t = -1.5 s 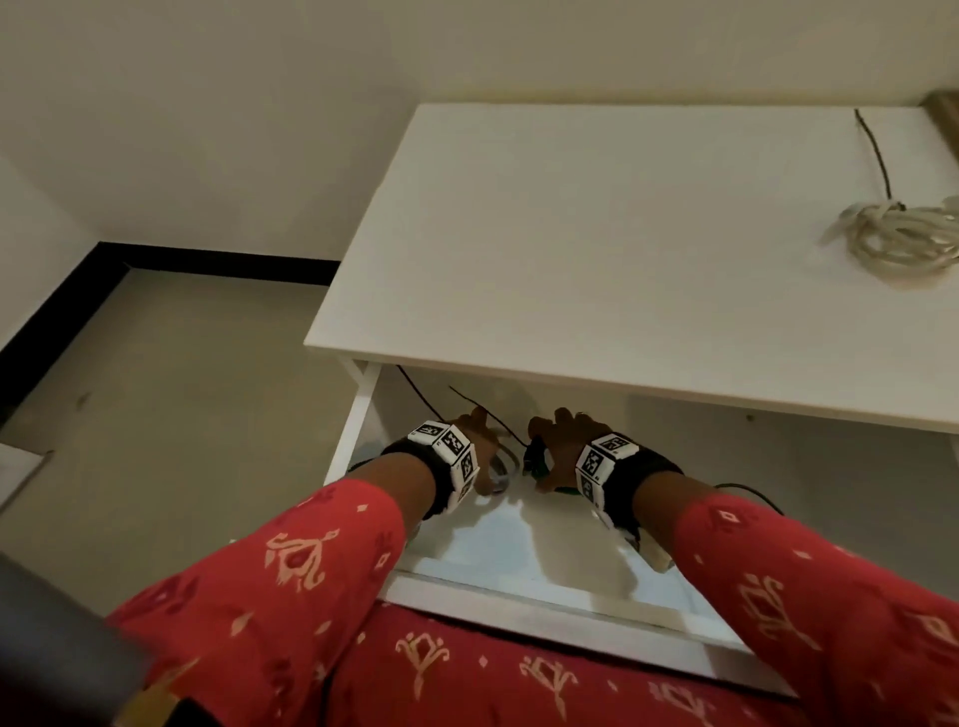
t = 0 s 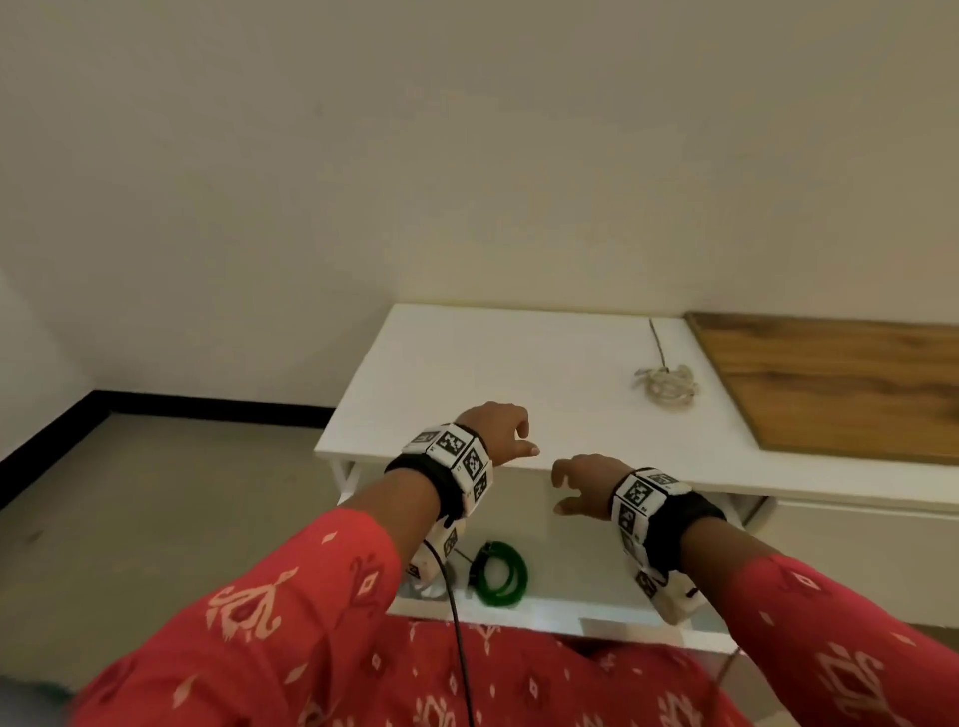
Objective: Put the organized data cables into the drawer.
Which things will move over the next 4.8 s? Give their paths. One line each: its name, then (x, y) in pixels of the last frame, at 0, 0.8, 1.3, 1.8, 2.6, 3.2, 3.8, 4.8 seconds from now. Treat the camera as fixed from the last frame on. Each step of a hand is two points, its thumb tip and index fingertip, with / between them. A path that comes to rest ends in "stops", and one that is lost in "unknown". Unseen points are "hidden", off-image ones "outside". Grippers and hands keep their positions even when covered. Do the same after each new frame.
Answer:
white coiled cable: (668, 387) (627, 395) (629, 416) (547, 533) (550, 587) (556, 605) (556, 605) hidden
white drawer: (547, 570) (547, 570) (547, 570) (547, 570) (547, 570) (547, 570) (502, 602) (534, 569)
left hand: (538, 447)/(521, 435) (558, 451)/(550, 431) (548, 474)/(540, 452) (491, 537)/(471, 521) (481, 549)/(467, 519) (481, 545)/(466, 517) (383, 650)/(396, 597) (423, 527)/(441, 447)
right hand: (551, 506)/(556, 481) (614, 414)/(630, 377) (628, 429)/(622, 405) (561, 556)/(529, 515) (558, 605)/(537, 569) (540, 577)/(540, 556) (550, 666)/(534, 605) (563, 536)/(581, 463)

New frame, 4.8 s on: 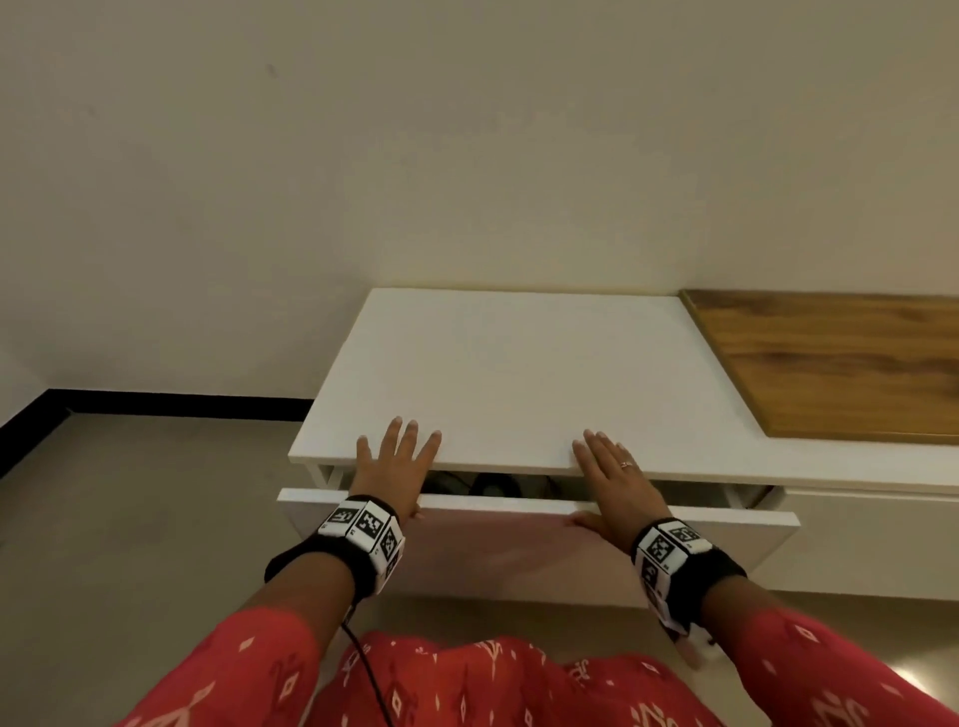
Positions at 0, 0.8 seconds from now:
white drawer: (532, 543) (549, 512)
left hand: (417, 506)/(432, 425) (455, 521)/(450, 451)
right hand: (560, 508)/(576, 434) (599, 519)/(612, 463)

